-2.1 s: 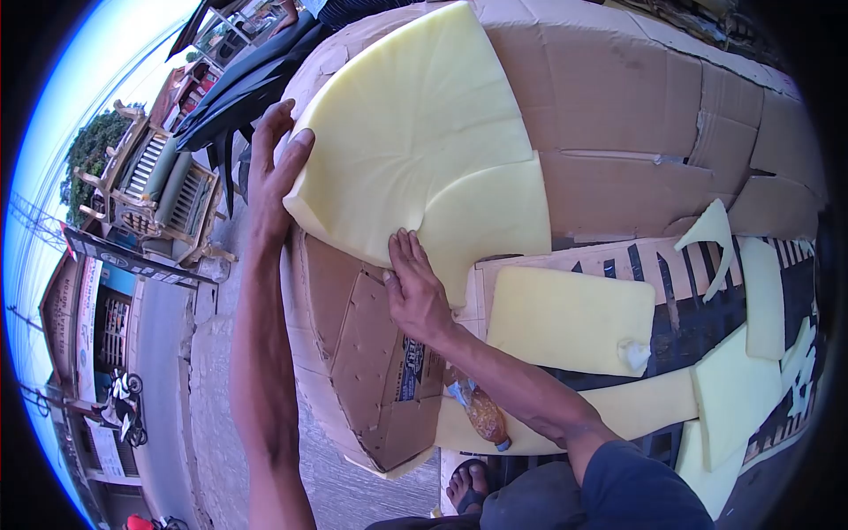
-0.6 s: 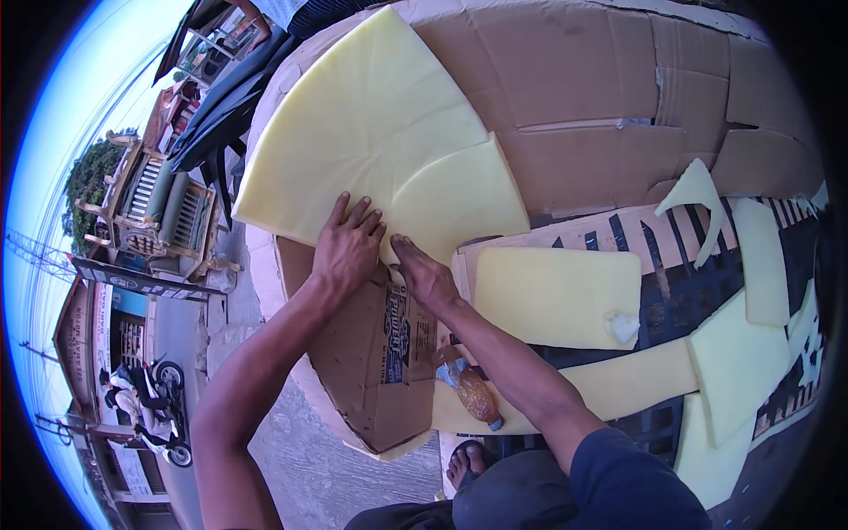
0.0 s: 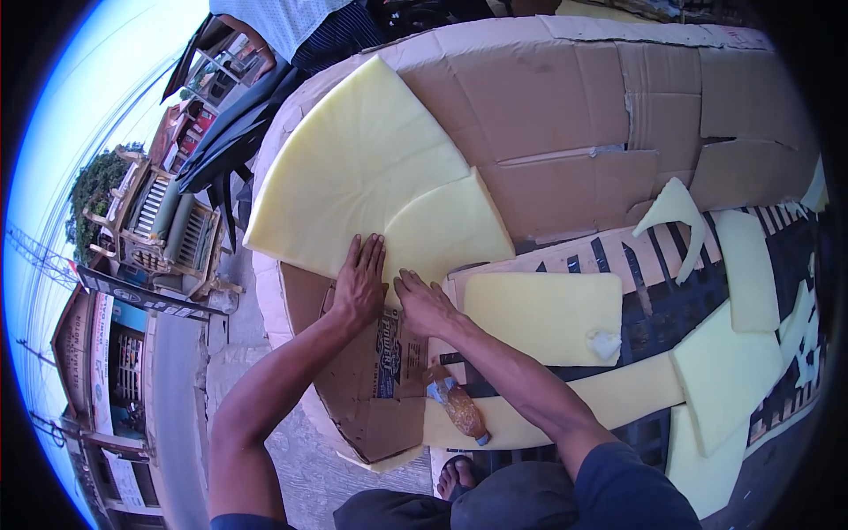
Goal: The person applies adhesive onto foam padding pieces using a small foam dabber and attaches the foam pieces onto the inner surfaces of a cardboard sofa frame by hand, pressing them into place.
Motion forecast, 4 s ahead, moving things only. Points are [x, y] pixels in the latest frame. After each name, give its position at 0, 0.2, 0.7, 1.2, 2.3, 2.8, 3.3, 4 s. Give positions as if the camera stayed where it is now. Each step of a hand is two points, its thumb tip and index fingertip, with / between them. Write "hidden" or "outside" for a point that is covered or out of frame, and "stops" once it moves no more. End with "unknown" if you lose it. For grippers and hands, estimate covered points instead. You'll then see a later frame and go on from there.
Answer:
left hand: [387, 274]/[380, 241] [392, 264]/[387, 225] [419, 100]/[400, 58] [411, 118]/[393, 82] [294, 82]/[282, 80] [265, 137]/[268, 151] [253, 138]/[260, 160] [251, 136]/[257, 161]
right hand: [408, 303]/[401, 272] [445, 276]/[442, 253] [571, 373]/[568, 359] [594, 391]/[599, 377] [482, 252]/[488, 243] [286, 126]/[287, 109] [278, 149]/[269, 118] [328, 217]/[327, 179]

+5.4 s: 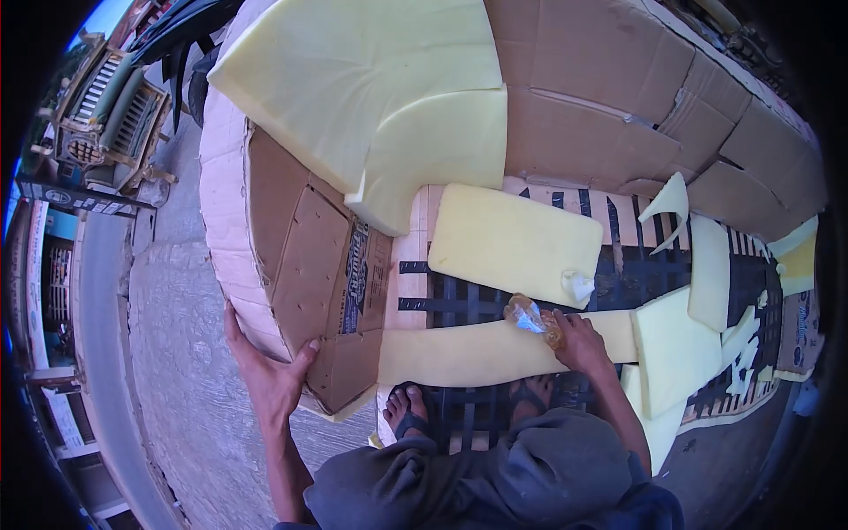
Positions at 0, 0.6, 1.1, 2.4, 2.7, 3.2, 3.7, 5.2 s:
plastic bottle of amber adhesive: [541, 325] [554, 328] hidden [566, 335] [562, 347] [562, 347] [562, 347] [554, 292]
thick square foam piece: [677, 350] [677, 350] [677, 350] [677, 350] [693, 350] [751, 328] [731, 326] [731, 326]
long foam strip: [510, 350] [510, 350] [510, 350] [510, 350] [510, 350] [510, 350] [510, 350] [559, 347]
narrow rounded foam offcut: [709, 272] [709, 272] [709, 272] [709, 272] [709, 272] [770, 241] [753, 268] [753, 268]
left hand: [309, 343]/[227, 302] [309, 334]/[227, 306] [253, 92]/[193, 59] [424, 134]/[442, 90] [417, 134]/[444, 91] [465, 216]/[468, 176] [477, 249]/[462, 208] [527, 310]/[518, 285]
right hand: [555, 351]/[557, 306] [455, 287]/[437, 271] [326, 199]/[287, 165] [588, 348]/[603, 318] [669, 375]/[689, 350] [709, 363]/[724, 349] [621, 324]/[617, 327] [651, 349]/[656, 334]

